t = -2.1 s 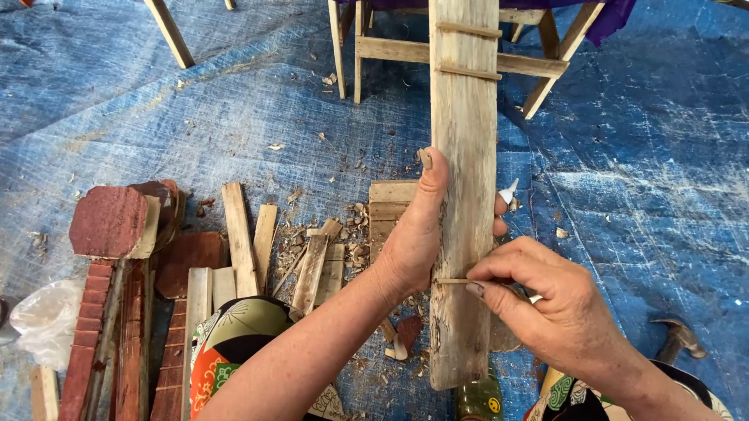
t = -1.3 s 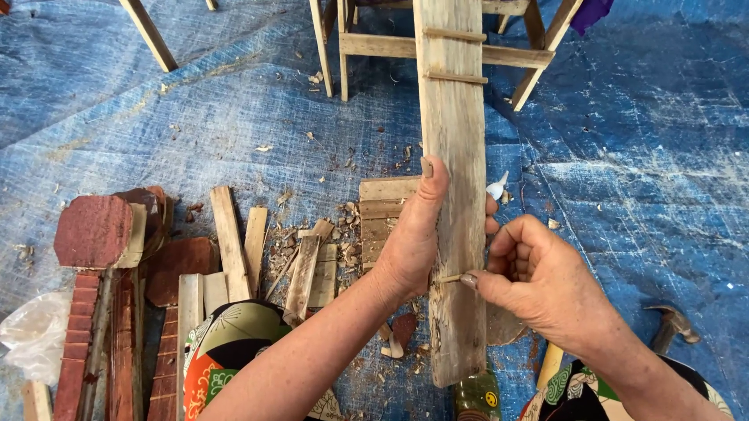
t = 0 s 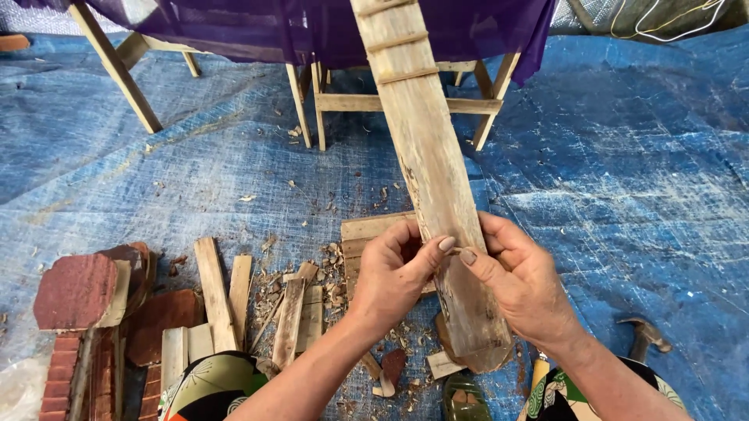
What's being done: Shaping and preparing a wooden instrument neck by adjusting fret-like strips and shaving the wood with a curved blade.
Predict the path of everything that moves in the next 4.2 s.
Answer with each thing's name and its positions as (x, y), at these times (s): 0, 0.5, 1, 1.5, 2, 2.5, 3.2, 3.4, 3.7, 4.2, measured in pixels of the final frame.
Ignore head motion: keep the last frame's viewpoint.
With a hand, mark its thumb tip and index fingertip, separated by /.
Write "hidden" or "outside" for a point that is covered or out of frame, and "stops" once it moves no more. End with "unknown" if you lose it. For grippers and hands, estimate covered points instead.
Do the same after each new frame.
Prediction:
pale wooden instrument neck with frets: (419, 129) (404, 132) (399, 125) (405, 129) (431, 117) (390, 130) (338, 124) (297, 122) (266, 148) (303, 203)
thin wooden fret strip: (458, 249) (451, 238) (459, 241) (462, 249) (474, 252) (453, 247) (526, 204) (521, 219) hidden hidden
left hand: (448, 246)/(445, 239) (437, 239)/(434, 229) (441, 246)/(433, 228) (446, 258)/(437, 231) (453, 257)/(451, 226) (424, 231)/(432, 222) (387, 201)/(393, 201) (367, 187)/(373, 188) (361, 188)/(363, 194) (405, 214)/(406, 215)
right hand: (469, 258)/(463, 214) (459, 276)/(467, 215) (469, 262)/(464, 222) (481, 251)/(469, 231) (492, 260)/(504, 241) (479, 260)/(482, 242) (547, 220)/(549, 212) (548, 236)/(545, 227) (489, 303)/(474, 284) (525, 223)/(508, 216)

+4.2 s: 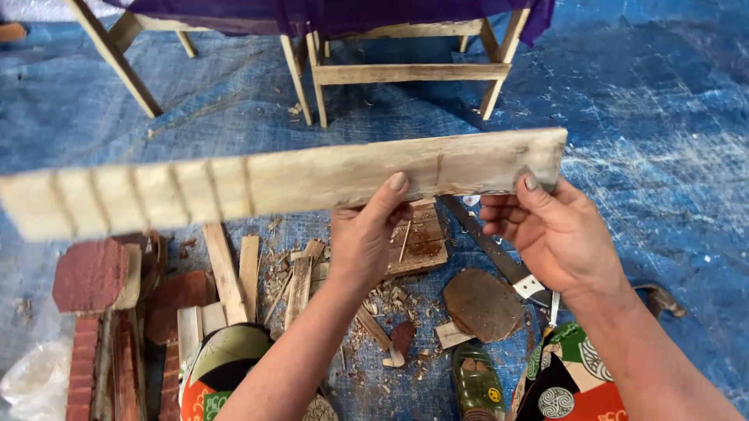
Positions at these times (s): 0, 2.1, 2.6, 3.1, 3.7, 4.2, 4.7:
pale wooden instrument neck with frets: (293, 181) (255, 231) (275, 219) (301, 219) (326, 216) (318, 232) (316, 236)
dark curved sickle blade: hidden hidden hidden (616, 252) (421, 185) stops
left hand: (398, 184)/(400, 185) (375, 177)/(357, 144) (386, 168)/(371, 137) (401, 176)/(392, 143) (408, 187)/(398, 156) (412, 200)/(393, 164) (410, 204)/(391, 166)

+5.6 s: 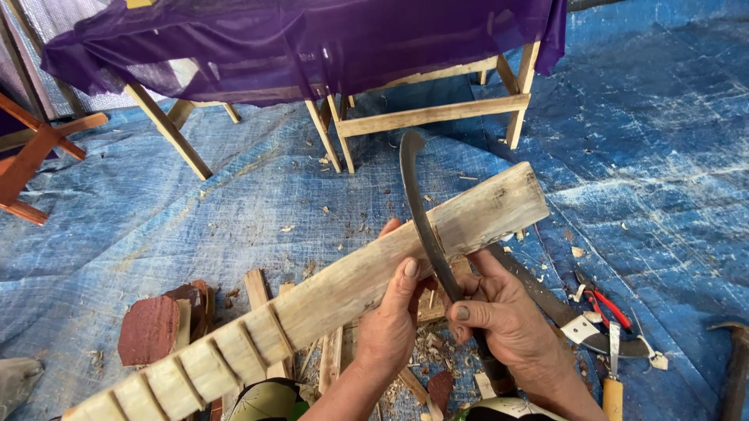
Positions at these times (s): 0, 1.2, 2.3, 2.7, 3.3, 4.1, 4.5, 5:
pale wooden instrument neck with frets: (322, 304) (331, 345) (350, 306) (339, 307) (332, 313) (339, 302) stops
dark curved sickle blade: (428, 240) (430, 244) (444, 236) (444, 235) (440, 239) stops
left hand: (413, 265)/(397, 222) (429, 290)/(413, 254) (418, 270)/(421, 229) (419, 273)/(412, 228) (414, 290)/(428, 273) (406, 273)/(430, 268) (407, 272)/(430, 268) (411, 273)/(422, 254)
right hand: (452, 310)/(446, 235) (457, 312)/(449, 255) (466, 307)/(467, 235) (469, 306)/(465, 249) (471, 311)/(464, 250) (469, 308)/(459, 247) (469, 308)/(460, 255) (470, 307)/(461, 248)

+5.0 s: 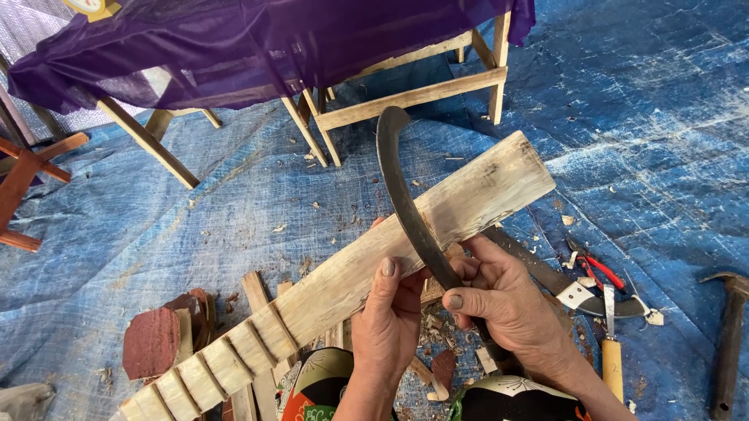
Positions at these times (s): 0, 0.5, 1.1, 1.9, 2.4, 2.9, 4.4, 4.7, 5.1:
pale wooden instrument neck with frets: (321, 302) (323, 294) (320, 310) (322, 323) (331, 324) (335, 324) (335, 318) (332, 321) (337, 336)
left hand: (389, 266)/(401, 245) (391, 263)/(391, 225) (390, 276)/(412, 264) (397, 287)/(417, 276) (402, 287)/(422, 275) (407, 289)/(428, 273) (405, 284)/(416, 257) (405, 289)/(414, 263) (411, 299)/(411, 262)
right hand: (450, 294)/(440, 236) (450, 294)/(441, 239) (451, 303)/(450, 269) (448, 311)/(441, 258) (449, 305)/(443, 257) (450, 305)/(447, 255) (457, 299)/(456, 261) (458, 303)/(462, 273) (458, 305)/(457, 271)

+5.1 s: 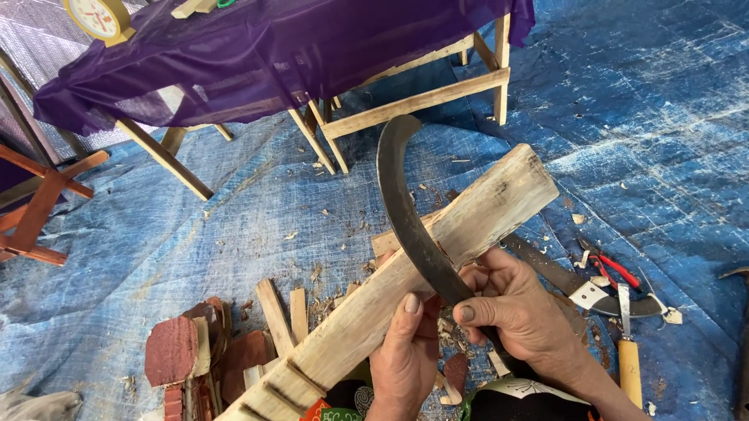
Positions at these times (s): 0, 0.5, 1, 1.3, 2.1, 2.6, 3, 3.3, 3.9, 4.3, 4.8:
pale wooden instrument neck with frets: (342, 341) (345, 351) (348, 341) (346, 334) (352, 348) (347, 343) (347, 344) (347, 348) (379, 374) (401, 379) (357, 335)
dark curved sickle blade: (417, 242) (420, 241) (442, 235) (455, 226) (464, 233) (468, 230) (472, 230) (477, 229) (487, 230) (497, 223) (505, 224)
left hand: (414, 304)/(413, 267) (424, 312)/(409, 271) (424, 299)/(406, 253) (419, 293)/(399, 248) (434, 298)/(412, 248) (432, 295)/(412, 247) (433, 298)/(409, 244) (435, 301)/(414, 246) (455, 319)/(423, 263) (465, 326)/(435, 267) (446, 282)/(424, 237)
right hand: (461, 309)/(459, 274) (462, 310)/(458, 273) (477, 297)/(452, 258) (490, 293)/(457, 232) (493, 292)/(467, 239) (497, 291)/(473, 241) (499, 292)/(479, 250) (505, 292)/(483, 251) (513, 293)/(481, 252) (523, 289)/(491, 249) (538, 281)/(484, 228)

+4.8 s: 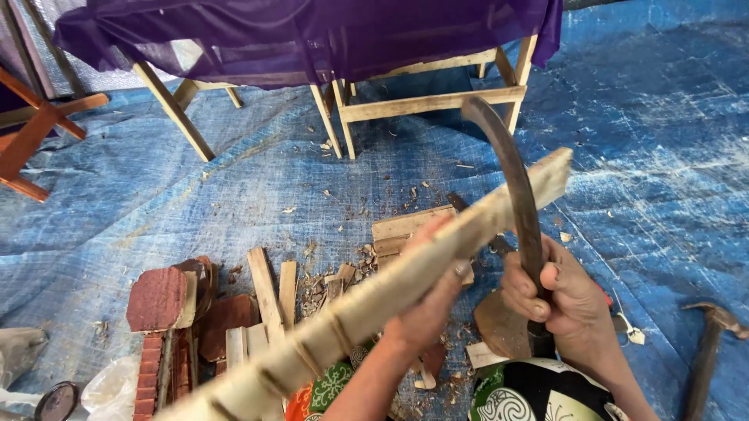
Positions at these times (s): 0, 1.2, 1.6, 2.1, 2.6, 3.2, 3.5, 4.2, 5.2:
pale wooden instrument neck with frets: (372, 304) (458, 153) (466, 168) (533, 225) (522, 176) (537, 192) (531, 196) (532, 208) (528, 198)
dark curved sickle blade: (527, 220) (451, 241) (424, 249) (476, 239) (418, 256) (407, 263) (407, 264) (402, 270) (389, 287)
left hand: (465, 265)/(451, 220) (393, 221)/(390, 206) (397, 236)/(406, 221) (401, 307)/(401, 266) (418, 284)/(410, 271) (419, 289)/(403, 279) (416, 292)/(399, 281) (406, 303)/(400, 284) (412, 321)/(416, 313)
right hand: (554, 274)/(502, 222) (454, 290)/(442, 299) (455, 271)/(435, 266) (500, 267)/(478, 260) (445, 320)/(435, 236) (448, 333)/(433, 269) (447, 333)/(436, 289) (447, 338)/(436, 306) (447, 356)/(438, 303)

